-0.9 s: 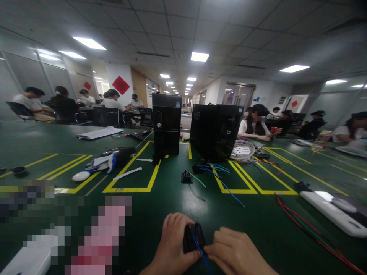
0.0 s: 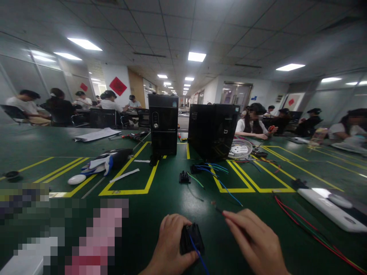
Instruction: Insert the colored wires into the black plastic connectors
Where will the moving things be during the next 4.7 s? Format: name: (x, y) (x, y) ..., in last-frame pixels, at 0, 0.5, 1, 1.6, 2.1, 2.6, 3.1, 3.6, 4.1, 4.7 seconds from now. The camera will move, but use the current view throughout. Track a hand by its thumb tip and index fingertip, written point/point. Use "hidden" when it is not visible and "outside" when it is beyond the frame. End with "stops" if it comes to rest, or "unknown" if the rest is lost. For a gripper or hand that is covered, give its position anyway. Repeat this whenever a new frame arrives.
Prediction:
black plastic connector: (192, 238) (192, 239) (193, 237) (193, 239) (191, 236) (192, 236) (192, 237) (191, 235) (193, 236) (191, 229)
dark blue wire: (200, 257) (200, 253) (196, 240) (199, 245) (200, 242) (200, 240) (195, 244) (195, 239) (219, 205) (259, 180)
red wire: (224, 213) (249, 189) (249, 179) (256, 190) stops
left hand: (193, 252)/(192, 231) (193, 252)/(192, 230) (198, 249)/(192, 226) (195, 254)/(193, 228) (193, 250)/(192, 231) (193, 249)/(192, 232) (196, 248)/(192, 232) (196, 245)/(192, 231) (193, 249)/(191, 229) (188, 242)/(190, 218)
right hand: (230, 223)/(223, 216) (249, 193)/(245, 188) (248, 179)/(250, 178) (244, 188)/(241, 186) unknown

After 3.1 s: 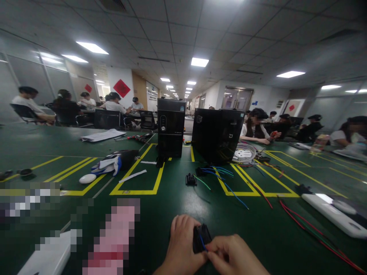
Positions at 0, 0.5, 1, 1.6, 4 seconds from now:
black plastic connector: (201, 238) (200, 236) (203, 237) (199, 231) (196, 226)
dark blue wire: (204, 245) (205, 240) (228, 207) (266, 183) hidden
left hand: (206, 249)/(202, 233) (206, 246)/(202, 232) (204, 250)/(201, 230) (198, 243)/(198, 219) (193, 242)/(194, 210)
right hand: (211, 254)/(208, 263) (207, 242)/(205, 257) (231, 212)/(225, 210) (258, 159)/(257, 151) unknown

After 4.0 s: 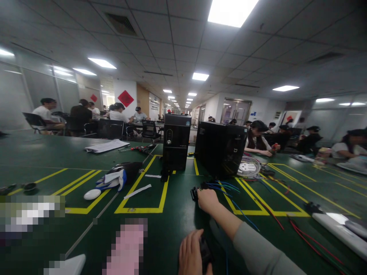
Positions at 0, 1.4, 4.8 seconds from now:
black plastic connector: (205, 251) (186, 189) (186, 189)
left hand: (203, 271)/(202, 231) (196, 260)/(192, 225) unknown

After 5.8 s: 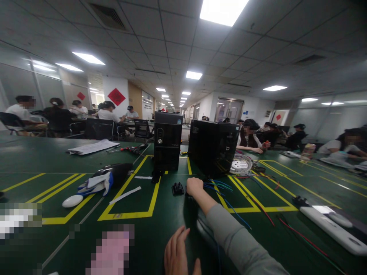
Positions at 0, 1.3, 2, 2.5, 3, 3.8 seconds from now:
black plastic connector: (189, 192) (205, 185) stops
black connector with blue and green wires: hidden hidden (200, 244) (196, 261) (200, 267) (200, 269)
blue wire: hidden hidden (221, 238) (212, 267) outside (214, 274)
right hand: (186, 186)/(188, 183) (236, 181)/(237, 179) (225, 242)/(223, 250) (220, 274)/outside outside outside

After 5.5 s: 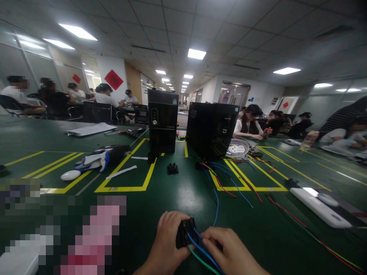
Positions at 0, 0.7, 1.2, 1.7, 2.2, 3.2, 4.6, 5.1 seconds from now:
blue wire: (198, 235) (197, 239) (199, 236) (202, 233) (198, 237) (200, 237) (278, 213) (293, 229)
right hand: (202, 238)/(200, 247) (201, 247)/(198, 254) (204, 241)/(196, 242) (209, 237)/(202, 242) (207, 244)/(202, 250) (209, 242)/(202, 247) (281, 214)/(279, 216) (235, 201)/(232, 199)

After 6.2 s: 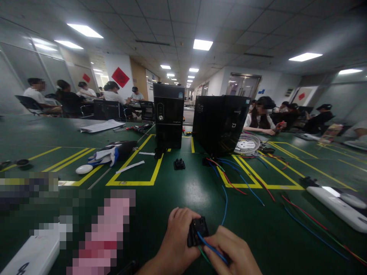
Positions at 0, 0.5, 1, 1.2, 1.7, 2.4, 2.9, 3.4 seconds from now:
right hand: (208, 247)/(203, 249) (214, 246)/(208, 251) (208, 253)/(202, 253) (209, 255)/(205, 260) (215, 246)/(206, 245) (216, 244)/(210, 248) (210, 254)/(206, 256) (217, 244)/(209, 246)

